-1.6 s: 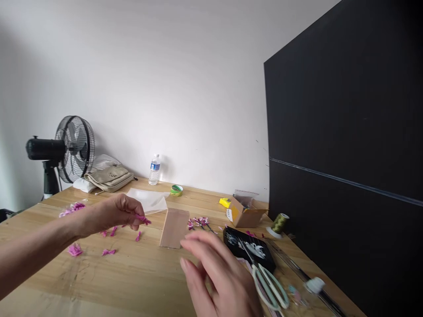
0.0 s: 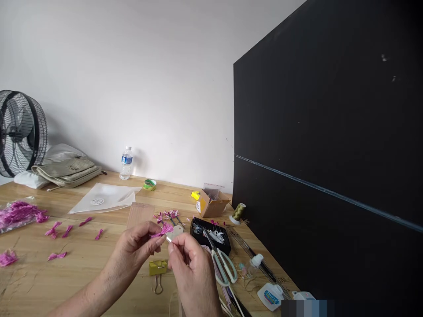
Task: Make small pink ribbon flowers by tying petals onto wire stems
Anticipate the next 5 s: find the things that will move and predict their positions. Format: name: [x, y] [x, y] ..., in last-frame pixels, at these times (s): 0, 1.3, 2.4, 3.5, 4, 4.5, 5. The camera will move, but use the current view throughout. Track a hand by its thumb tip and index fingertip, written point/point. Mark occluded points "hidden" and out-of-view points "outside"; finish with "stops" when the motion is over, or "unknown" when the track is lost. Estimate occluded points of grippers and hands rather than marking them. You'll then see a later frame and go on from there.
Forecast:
pink ribbon petal bundle: [164, 232] [179, 257] [172, 266] [168, 259] [167, 259] [162, 257] [160, 260]
left hand: [169, 236]/[165, 242] [173, 253]/[161, 278] [173, 259]/[169, 281] [158, 248]/[160, 256] [160, 254]/[166, 258] [155, 244]/[160, 247] [161, 254]/[164, 265]
right hand: [168, 246]/[168, 259] [173, 252]/[170, 261] [177, 253]/[177, 266] [175, 262]/[173, 275] [178, 260]/[173, 272] [175, 258]/[165, 266] [173, 271]/[163, 266]

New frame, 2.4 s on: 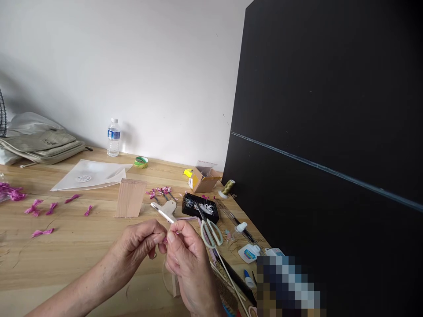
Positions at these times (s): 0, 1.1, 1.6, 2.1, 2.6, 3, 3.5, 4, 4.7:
pink ribbon petal bundle: [165, 240] [161, 234] [159, 233] [154, 232] [153, 235] [153, 243] [156, 245] [161, 242] [166, 246]
left hand: [166, 233]/[162, 252] [150, 224]/[152, 230] [152, 229]/[158, 232] [146, 220]/[152, 223] [153, 228]/[156, 239] [154, 238]/[158, 246] [161, 244]/[159, 246] [157, 248]/[168, 242] [161, 252]/[168, 245]
right hand: [171, 228]/[170, 239] [168, 236]/[166, 247] [171, 233]/[166, 245] [168, 232]/[157, 239] [166, 243]/[156, 239] [162, 245]/[164, 232] [179, 234]/[177, 242] [158, 247]/[153, 242] [154, 250]/[157, 265]

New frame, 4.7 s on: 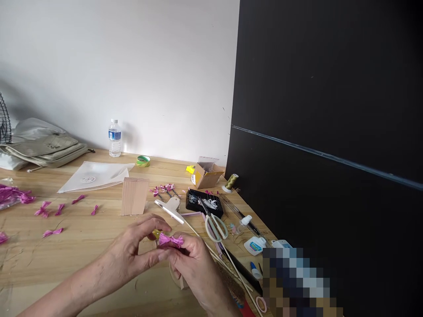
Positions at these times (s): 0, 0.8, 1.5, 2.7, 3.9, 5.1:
pink ribbon petal bundle: [171, 240] [165, 237] [167, 238] [161, 245] [165, 235] [169, 244]
left hand: [166, 247]/[172, 239] [165, 242]/[158, 247] [163, 242]/[165, 252] [159, 236]/[162, 242] [162, 240]/[163, 255] [171, 247]/[173, 264]
right hand: [159, 244]/[163, 259] [170, 231]/[169, 247] [167, 235]/[166, 249] [170, 235]/[168, 255] [169, 241]/[168, 240] [170, 233]/[173, 245]

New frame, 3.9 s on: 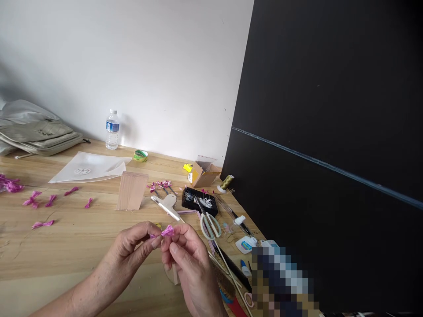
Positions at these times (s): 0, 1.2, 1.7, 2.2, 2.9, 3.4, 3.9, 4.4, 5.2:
pink ribbon petal bundle: [165, 232] [169, 242] [169, 253] [164, 252] [166, 248] [162, 243] [162, 248] stops
left hand: [162, 237]/[163, 253] [171, 245]/[172, 262] [171, 250]/[169, 263] [171, 247]/[164, 260] [172, 242]/[168, 253] [171, 244]/[171, 253] [176, 248]/[165, 258] [162, 239]/[165, 250] [170, 242]/[160, 259]
right hand: [169, 239]/[168, 237] [172, 231]/[172, 242] [169, 239]/[171, 243] [165, 238]/[168, 241] [168, 234]/[168, 235] [169, 234]/[166, 240] [169, 235]/[166, 245] stops

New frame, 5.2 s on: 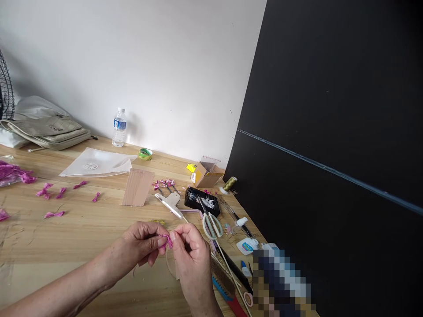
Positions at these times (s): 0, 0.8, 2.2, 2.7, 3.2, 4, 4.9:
pink ribbon petal bundle: [167, 240] [160, 237] [175, 238] [178, 243] [178, 244] [174, 240] hidden
left hand: [177, 235]/[166, 252] [171, 242]/[164, 254] [167, 234]/[175, 249] [176, 236]/[180, 252] [176, 243]/[179, 254] [174, 246]/[171, 253] [174, 236]/[165, 248]
right hand: [173, 230]/[170, 240] [165, 235]/[164, 244] [184, 246]/[172, 246] [181, 245]/[183, 243] [184, 246]/[184, 267] [182, 243]/[183, 265] [172, 242]/[173, 263]

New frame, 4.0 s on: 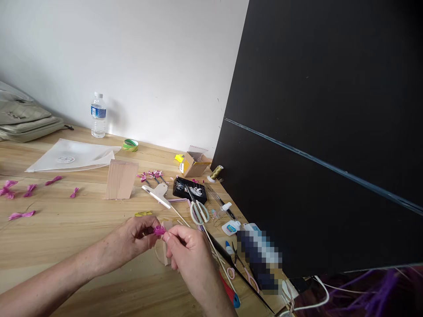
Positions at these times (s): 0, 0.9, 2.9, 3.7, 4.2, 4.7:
pink ribbon petal bundle: [159, 231] hidden [174, 238] [172, 230] [168, 228] [166, 225]
left hand: [159, 236]/[156, 243] [158, 227]/[150, 239] [152, 236]/[151, 241] [167, 211]/[160, 224] [175, 227]/[159, 244] [173, 226]/[171, 227]
right hand: [167, 232]/[168, 253] [157, 232]/[158, 252] [183, 243]/[187, 263] [181, 235]/[182, 249] [174, 234]/[179, 251] [175, 234]/[179, 252]

